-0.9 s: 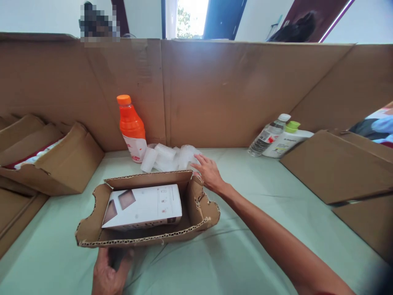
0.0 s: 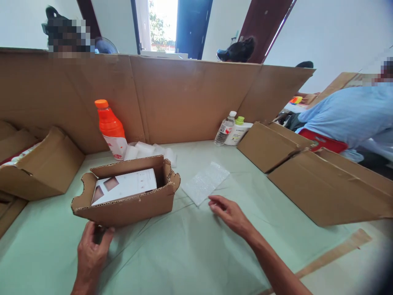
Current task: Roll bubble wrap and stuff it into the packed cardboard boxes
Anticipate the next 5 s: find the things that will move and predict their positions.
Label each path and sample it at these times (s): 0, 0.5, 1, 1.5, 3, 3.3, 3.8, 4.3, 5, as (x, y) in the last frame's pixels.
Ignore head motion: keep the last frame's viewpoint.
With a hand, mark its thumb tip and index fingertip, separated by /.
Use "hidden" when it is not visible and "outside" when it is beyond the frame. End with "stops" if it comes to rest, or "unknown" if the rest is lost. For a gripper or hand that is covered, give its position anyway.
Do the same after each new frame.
cardboard box holding a white carton: (127, 194) (136, 182) (138, 176) stops
small bubble wrap sheet: (206, 183) (206, 183) (207, 178) (197, 187) (192, 205) (192, 223) (190, 219) (192, 233) (191, 242)
left hand: (112, 225)/(106, 222) (117, 224)/(103, 207) (121, 222)/(106, 204) (118, 224)/(103, 205) (122, 235)/(113, 219) (177, 264)/(174, 232) (177, 245)/(177, 222) (180, 254)/(182, 232) (178, 253)/(178, 232)
right hand: (209, 204)/(206, 197) (170, 208)/(168, 189) (190, 203)/(187, 189) (197, 212)/(189, 213) (202, 239)/(195, 238) (202, 250)/(198, 258) (203, 256)/(196, 249) (208, 256)/(201, 247) (205, 263)/(200, 248)

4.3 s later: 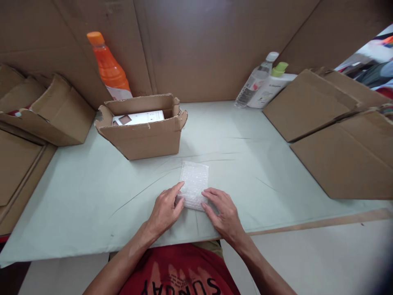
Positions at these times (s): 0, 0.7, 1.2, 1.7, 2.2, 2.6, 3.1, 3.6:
small bubble wrap sheet: (193, 185) (190, 192) (182, 197) (180, 204) (197, 124) (175, 110) (164, 108) hidden
left hand: (181, 198)/(185, 183) (179, 197)/(181, 183) (177, 202)/(167, 182) (175, 201)/(170, 180) (159, 171)/(159, 160) (161, 174)/(164, 164) (162, 174)/(167, 165) (163, 174)/(167, 166)
right hand: (205, 203)/(200, 196) (202, 207)/(198, 196) (195, 202)/(191, 195) (192, 207)/(190, 198) (205, 128)/(206, 120) (179, 102)/(179, 104) (166, 103)/(167, 104) (168, 108)/(168, 112)

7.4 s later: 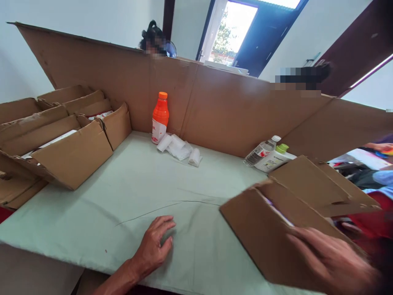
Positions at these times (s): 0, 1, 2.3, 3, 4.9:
cardboard box holding purple tissue packs: (282, 234) (192, 205) hidden (188, 186) (178, 179)
long bubble wrap sheet: (186, 150) (186, 150) (186, 150) (185, 149) (222, 209)
left hand: (167, 237)/(176, 225) (151, 215)/(149, 194) unknown
right hand: (288, 235)/(283, 233) (208, 224)/(206, 220) (191, 145)/(186, 141) (188, 147)/(183, 144) (253, 238)/(256, 217)

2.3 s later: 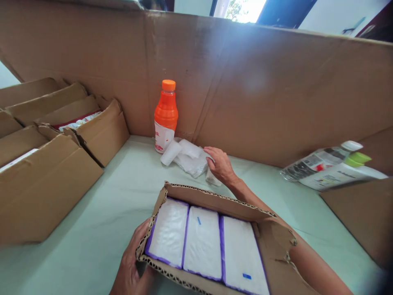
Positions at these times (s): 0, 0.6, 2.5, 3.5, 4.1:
cardboard box holding purple tissue packs: hidden (213, 243) (201, 261) (210, 226) (207, 188)
long bubble wrap sheet: (199, 159) (199, 159) outside outside outside

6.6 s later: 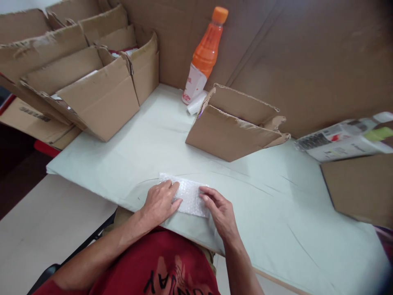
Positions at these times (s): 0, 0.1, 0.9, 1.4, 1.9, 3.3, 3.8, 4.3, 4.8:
cardboard box holding purple tissue packs: (233, 125) (233, 125) (233, 125) (233, 125) (233, 125) (233, 125) (233, 125) (246, 139) (168, 108)
long bubble wrap sheet: (187, 197) (186, 196) (183, 196) (186, 195) (189, 198) (253, 117) (255, 114) (248, 128) (167, 97)
left hand: (177, 198)/(177, 190) (177, 198)/(177, 190) (160, 186)/(161, 180) (164, 187)/(162, 173) (170, 192)/(173, 192) (234, 104)/(224, 110) (216, 106)/(216, 96) (205, 146)/(206, 124) (159, 146)/(147, 128)
right hand: (202, 195)/(198, 189) (198, 193)/(195, 185) (211, 197)/(213, 194) (208, 195)/(211, 194) (208, 206)/(203, 198) (270, 122)/(261, 117) (309, 140)/(302, 135) (257, 157)/(261, 153) (183, 121)/(189, 107)

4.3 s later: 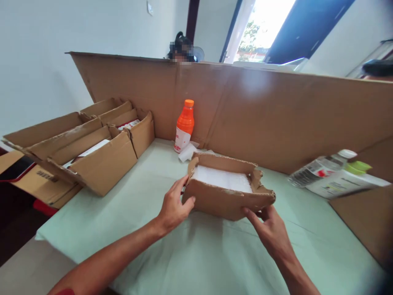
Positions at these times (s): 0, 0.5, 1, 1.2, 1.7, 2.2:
cardboard box holding purple tissue packs: (224, 188) (157, 163) (155, 139) (154, 136) stops
long bubble wrap sheet: (222, 179) (155, 155) (156, 133) (155, 130) stops
left hand: (190, 197)/(188, 176) (149, 199)/(138, 182) (156, 168)/(149, 160) (154, 164)/(149, 157) (153, 167)/(150, 160) (154, 168)/(152, 162)
right hand: (242, 205)/(246, 199) (171, 172)/(176, 159) (153, 163)/(164, 151) (154, 160)/(162, 152) (155, 165)/(160, 155) (183, 162)/(182, 155)

